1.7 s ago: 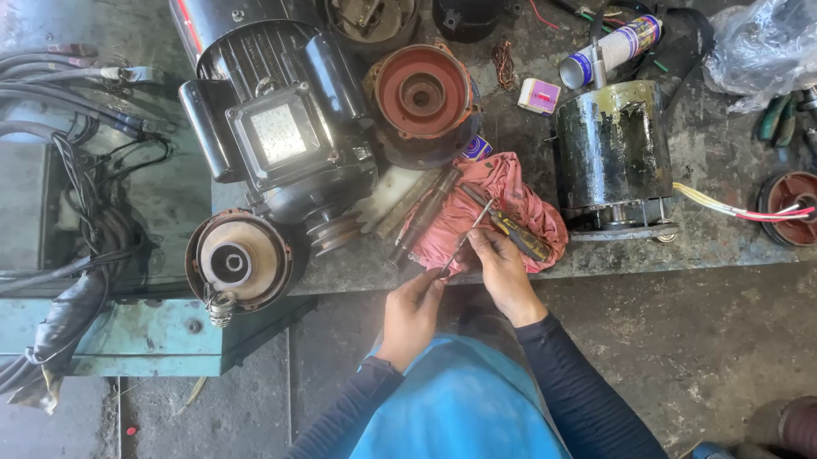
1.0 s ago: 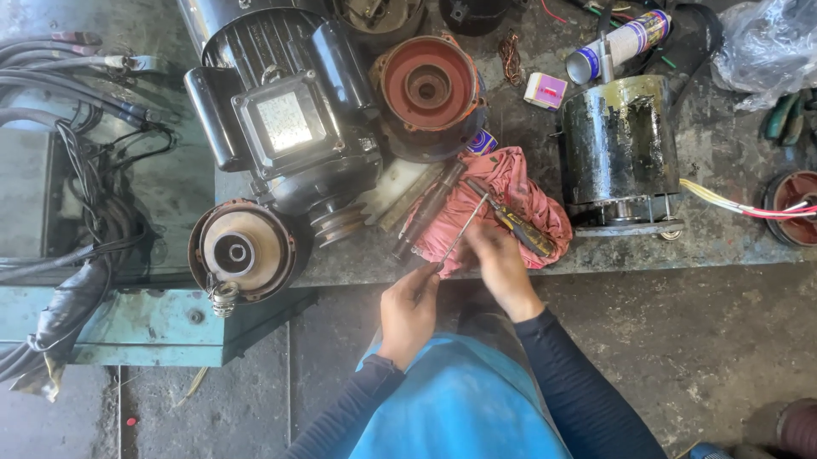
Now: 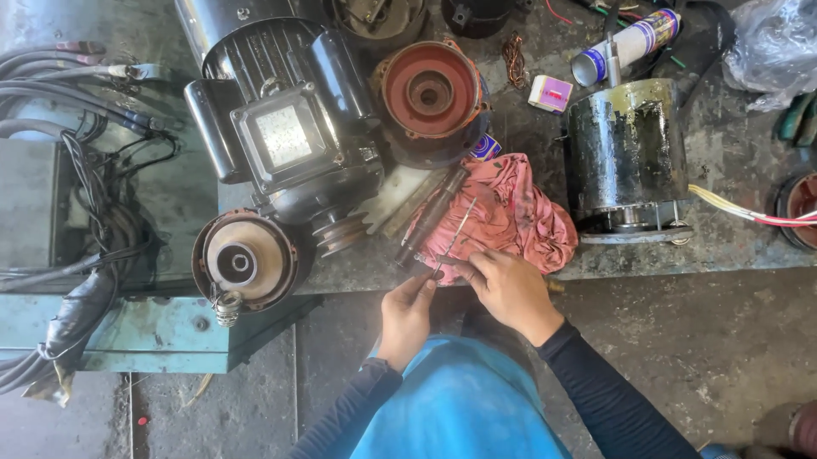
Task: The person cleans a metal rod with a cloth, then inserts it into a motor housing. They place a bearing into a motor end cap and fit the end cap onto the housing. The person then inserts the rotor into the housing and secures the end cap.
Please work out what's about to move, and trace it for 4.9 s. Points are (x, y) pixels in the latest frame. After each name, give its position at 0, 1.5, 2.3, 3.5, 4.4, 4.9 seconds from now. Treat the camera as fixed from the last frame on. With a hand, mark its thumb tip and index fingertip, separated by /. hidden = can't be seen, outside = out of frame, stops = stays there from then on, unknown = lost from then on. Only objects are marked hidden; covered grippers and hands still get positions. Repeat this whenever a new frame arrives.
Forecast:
long thin metal rod: (453, 238) (440, 249) (445, 249) (447, 255) (440, 256) (441, 255)
yellow-handled screwdriver: (479, 270) (494, 260) (499, 260) (497, 276) (484, 277) (499, 263)
right hand: (455, 270)/(472, 273) (461, 251)/(470, 257) (464, 248)/(475, 252) (457, 263)/(465, 258) (436, 266)/(463, 270) (452, 252)/(459, 251)

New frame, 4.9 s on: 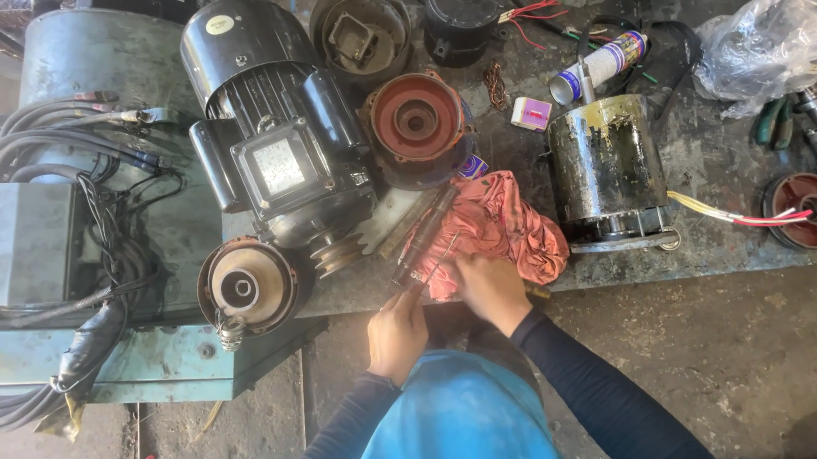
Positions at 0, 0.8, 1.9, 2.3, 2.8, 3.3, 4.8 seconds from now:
long thin metal rod: (435, 269) (437, 261) (428, 265) (428, 256) (449, 249) (466, 276) (466, 256)
yellow-handled screwdriver: (492, 274) (475, 284) (477, 282) (499, 236) (513, 205) stops
left hand: (416, 302)/(423, 285) (416, 295)/(420, 283) (413, 294)/(416, 283) (414, 286)/(418, 274) (427, 286)/(432, 280) (450, 305)/(464, 303) (448, 306)/(462, 309)
right hand: (446, 266)/(454, 264) (447, 281)/(452, 283) (446, 277)/(454, 281) (466, 233)/(475, 222) (449, 247)/(436, 259) (479, 237)/(475, 247) (461, 292)/(456, 292)

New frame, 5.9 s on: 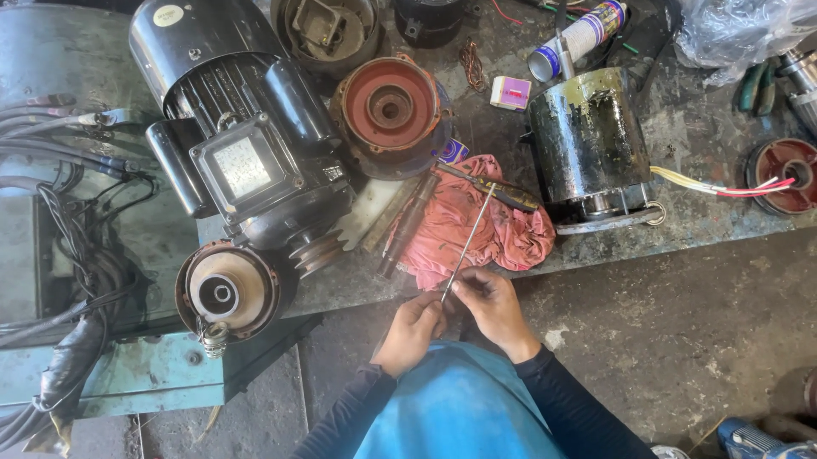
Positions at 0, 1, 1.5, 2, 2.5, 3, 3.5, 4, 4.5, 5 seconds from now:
long thin metal rod: (466, 247) (569, 285) (570, 274) (569, 274) (559, 248) (563, 263) (557, 246) (566, 248) hidden hidden
left hand: (438, 304)/(455, 307) (525, 306)/(534, 303) (568, 253)/(561, 247) (567, 245)/(558, 240) (564, 244)/(554, 241) (556, 239)/(545, 238) (555, 238)/(544, 233) (565, 239)/(544, 228) (553, 234)/(543, 227) (555, 240)/(519, 215)
right hand: (445, 288)/(442, 290) (571, 310)/(562, 306) (577, 294)/(568, 288) (573, 297)/(562, 292) (568, 261)/(555, 261) (579, 296)/(569, 290) (562, 255)/(554, 255) (555, 261)/(551, 237) (567, 237)/(575, 248) (570, 245)/(571, 251)

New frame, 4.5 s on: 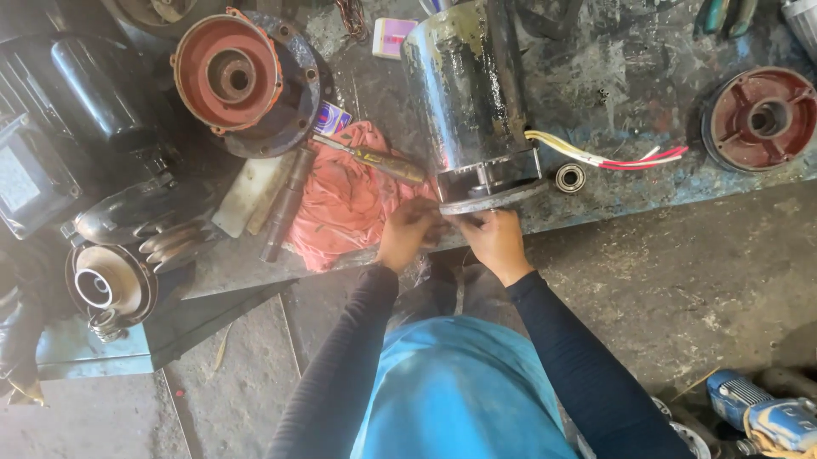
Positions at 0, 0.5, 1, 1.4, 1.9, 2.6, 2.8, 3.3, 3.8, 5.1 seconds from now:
black cylindrical motor housing with shaft: (468, 99) (468, 99) (468, 99) (475, 109) (473, 110) (501, 110) (519, 115) (522, 109) (525, 110) (517, 128)
left hand: (439, 212)/(437, 202) (441, 219)/(413, 188) (420, 207)/(412, 201) (426, 199)/(458, 215) (400, 169)/(433, 173) (377, 71)/(393, 124) (420, 71)/(466, 74) (413, 62)/(416, 103) (436, 72)/(428, 93) (408, 200)/(412, 173)
right hand: (453, 216)/(464, 227) (451, 226)/(455, 232) (559, 224)/(553, 217) (629, 48)/(621, 41) (464, 13)/(464, 19) (595, 72)/(591, 92) (610, 109)/(611, 128) (617, 115)/(617, 103) (626, 27)/(609, 27) (649, 57)/(632, 66)

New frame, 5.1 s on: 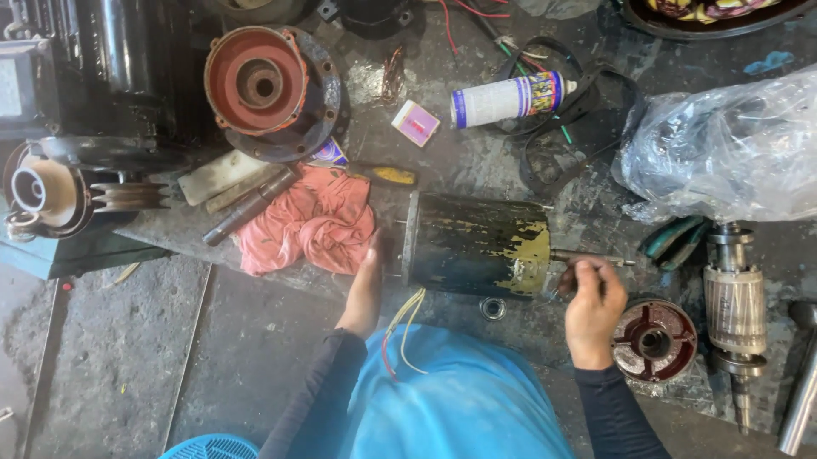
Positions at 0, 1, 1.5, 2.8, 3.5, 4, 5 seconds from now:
black cylindrical motor housing with shaft: (476, 246) (471, 249) (472, 249) (458, 251) (464, 246) (456, 245) (437, 239)
round red ribbed end cap: (652, 340) (652, 340) (652, 340) (652, 340) (652, 340) (652, 340) (634, 341)
left hand: (358, 256)/(375, 235) (384, 275)/(380, 278) (384, 273)/(384, 276) (394, 213)/(399, 215) (395, 203)/(395, 212) (389, 199)/(392, 207) (380, 201)/(389, 209)
right hand: (584, 264)/(570, 263) (532, 308)/(527, 301) (530, 313)/(526, 310) (549, 281)/(540, 273) (559, 250)/(551, 237) (543, 247)/(540, 236) (668, 358)/(683, 361)

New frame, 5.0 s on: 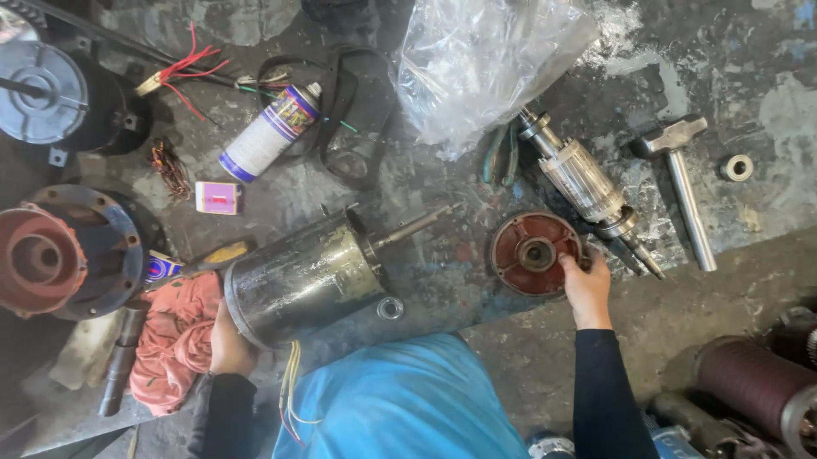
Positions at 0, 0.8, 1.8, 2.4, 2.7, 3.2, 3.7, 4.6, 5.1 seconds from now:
round red ribbed end cap: (536, 254) (508, 239) (448, 206) (522, 207) (509, 245) (426, 307) (431, 312) (523, 262) (525, 248)
left hand: (224, 281)/(248, 278) (213, 279)/(255, 273) (225, 271)/(254, 275) (226, 273)/(253, 280) (179, 274)/(172, 264) (394, 326)/(365, 237) (401, 327)/(372, 261) (401, 351)/(395, 331) (398, 352)/(388, 317)
right hand: (561, 255)/(579, 247) (527, 246)/(527, 203) (459, 238)/(456, 176) (543, 236)/(552, 174) (575, 278)/(540, 219) (492, 323)/(432, 277) (468, 330)/(458, 258) (517, 265)/(548, 248) (532, 253)/(561, 239)

